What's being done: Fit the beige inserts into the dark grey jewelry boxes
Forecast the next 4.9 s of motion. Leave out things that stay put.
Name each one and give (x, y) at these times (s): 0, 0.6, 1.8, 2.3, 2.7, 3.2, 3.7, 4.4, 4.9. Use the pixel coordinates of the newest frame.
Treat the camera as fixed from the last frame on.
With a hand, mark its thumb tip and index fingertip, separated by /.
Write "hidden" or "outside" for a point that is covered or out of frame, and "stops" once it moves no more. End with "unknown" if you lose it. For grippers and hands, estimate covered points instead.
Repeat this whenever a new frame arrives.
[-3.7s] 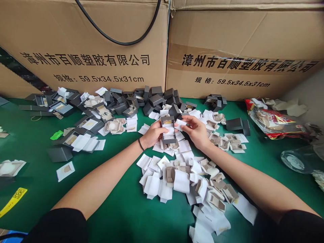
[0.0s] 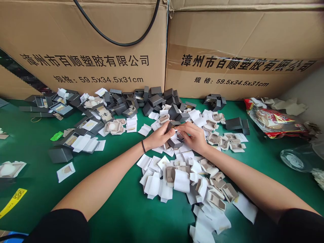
dark grey hinged jewelry box: (173, 134) (172, 134) (173, 134) (172, 135) (167, 128) (166, 126) (165, 126) (159, 122) (164, 131)
small flat white card insert: (175, 130) (174, 130) (175, 129) (174, 129) (166, 122) (163, 120) (162, 120) (156, 117) (166, 124)
folded white and beige insert: (172, 144) (172, 144) (172, 144) (172, 144) (172, 144) (172, 144) (172, 144) (169, 139) (179, 123)
left hand: (175, 129)/(179, 124) (173, 126)/(178, 123) (176, 130)/(179, 124) (177, 131)/(178, 125) (168, 121)/(172, 121) (166, 119)/(170, 121) (168, 122)/(170, 120) (160, 120)/(165, 117) (170, 127)/(174, 123)
right hand: (181, 131)/(175, 130) (182, 130)/(175, 130) (180, 129)/(177, 127) (180, 127)/(184, 129) (185, 125)/(187, 137) (176, 133)/(177, 132) (177, 136)/(177, 137) (174, 141)/(166, 136) (183, 124)/(184, 123)

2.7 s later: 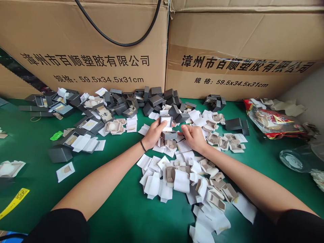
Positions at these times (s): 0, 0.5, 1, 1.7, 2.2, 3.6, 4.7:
dark grey hinged jewelry box: (168, 128) (166, 126) (165, 126) (159, 122) (164, 131) (165, 129) (164, 128)
small flat white card insert: (166, 122) (163, 120) (162, 120) (157, 117) (167, 124) (164, 122) (163, 120)
folded white and beige insert: (171, 144) (171, 144) (171, 144) (169, 139) (179, 123) stops
left hand: (168, 121)/(172, 121) (166, 119)/(170, 121) (169, 122)/(170, 120) (161, 120)/(166, 117) (170, 127)/(175, 123) (169, 125)/(175, 121) (167, 124)/(173, 119)
right hand: (185, 125)/(187, 137) (176, 133)/(177, 132) (177, 136)/(177, 137) (174, 141)/(166, 136) (183, 124)/(184, 123) (179, 130)/(178, 115) (178, 131)/(179, 118)

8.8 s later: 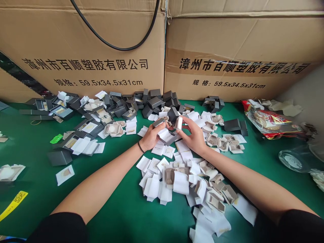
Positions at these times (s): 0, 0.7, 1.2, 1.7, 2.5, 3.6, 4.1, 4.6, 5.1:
folded white and beige insert: (179, 124) (174, 131) (173, 131) (172, 132) (171, 130) (168, 132) (166, 131) stops
left hand: (166, 123)/(169, 127) (172, 131)/(170, 127) (172, 131)/(169, 127) (172, 130)/(169, 127) (169, 127)/(166, 126) (168, 125)/(165, 126) (163, 121)/(162, 125) stops
right hand: (179, 130)/(179, 118) (172, 138)/(171, 125) (172, 140)/(171, 126) (172, 140)/(171, 127) (171, 139)/(172, 130) (172, 139)/(168, 134) (172, 140)/(166, 133) (173, 141)/(165, 135) (172, 141)/(167, 132)

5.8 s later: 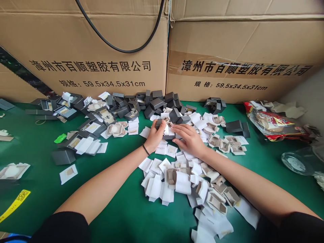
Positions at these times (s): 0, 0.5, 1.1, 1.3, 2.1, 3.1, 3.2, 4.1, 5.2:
dark grey hinged jewelry box: (164, 130) (165, 131) (173, 132) (171, 132) (171, 132) (166, 131) (164, 131) (164, 132) (174, 126)
left hand: (163, 120)/(163, 126) (166, 122)/(165, 127) (176, 133)/(171, 127) (174, 131)/(170, 128) (176, 133)/(171, 128) (166, 123)/(166, 127) (165, 122)/(166, 127) (165, 121)/(166, 128) (174, 128)/(167, 122)
right hand: (174, 141)/(170, 131) (174, 141)/(171, 134) (173, 140)/(173, 132) (173, 139)/(172, 132) (171, 140)/(170, 138) (170, 142)/(166, 132) (171, 141)/(166, 132) (173, 140)/(168, 135) (179, 131)/(176, 130)

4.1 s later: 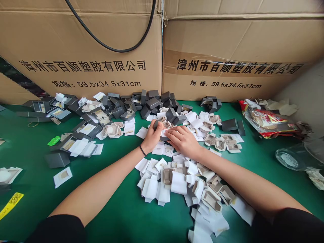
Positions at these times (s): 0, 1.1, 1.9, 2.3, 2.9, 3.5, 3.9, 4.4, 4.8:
dark grey hinged jewelry box: (160, 132) (170, 126) (170, 122) (170, 123) (177, 130) (178, 134) (177, 131) (171, 126) (174, 128)
left hand: (161, 121)/(162, 128) (170, 128)/(163, 122) (171, 130)/(170, 127) (171, 132)/(172, 128) (176, 142)/(175, 122) (179, 149)/(176, 122) (177, 142)/(174, 119) (172, 134)/(165, 119) (176, 141)/(170, 122)
right hand: (170, 140)/(164, 135) (175, 131)/(173, 129) (176, 129)/(174, 123) (177, 128)/(174, 124) (175, 135)/(179, 136) (175, 132)/(173, 132) (177, 130)/(173, 124) (182, 125)/(179, 123) (173, 137)/(170, 132)

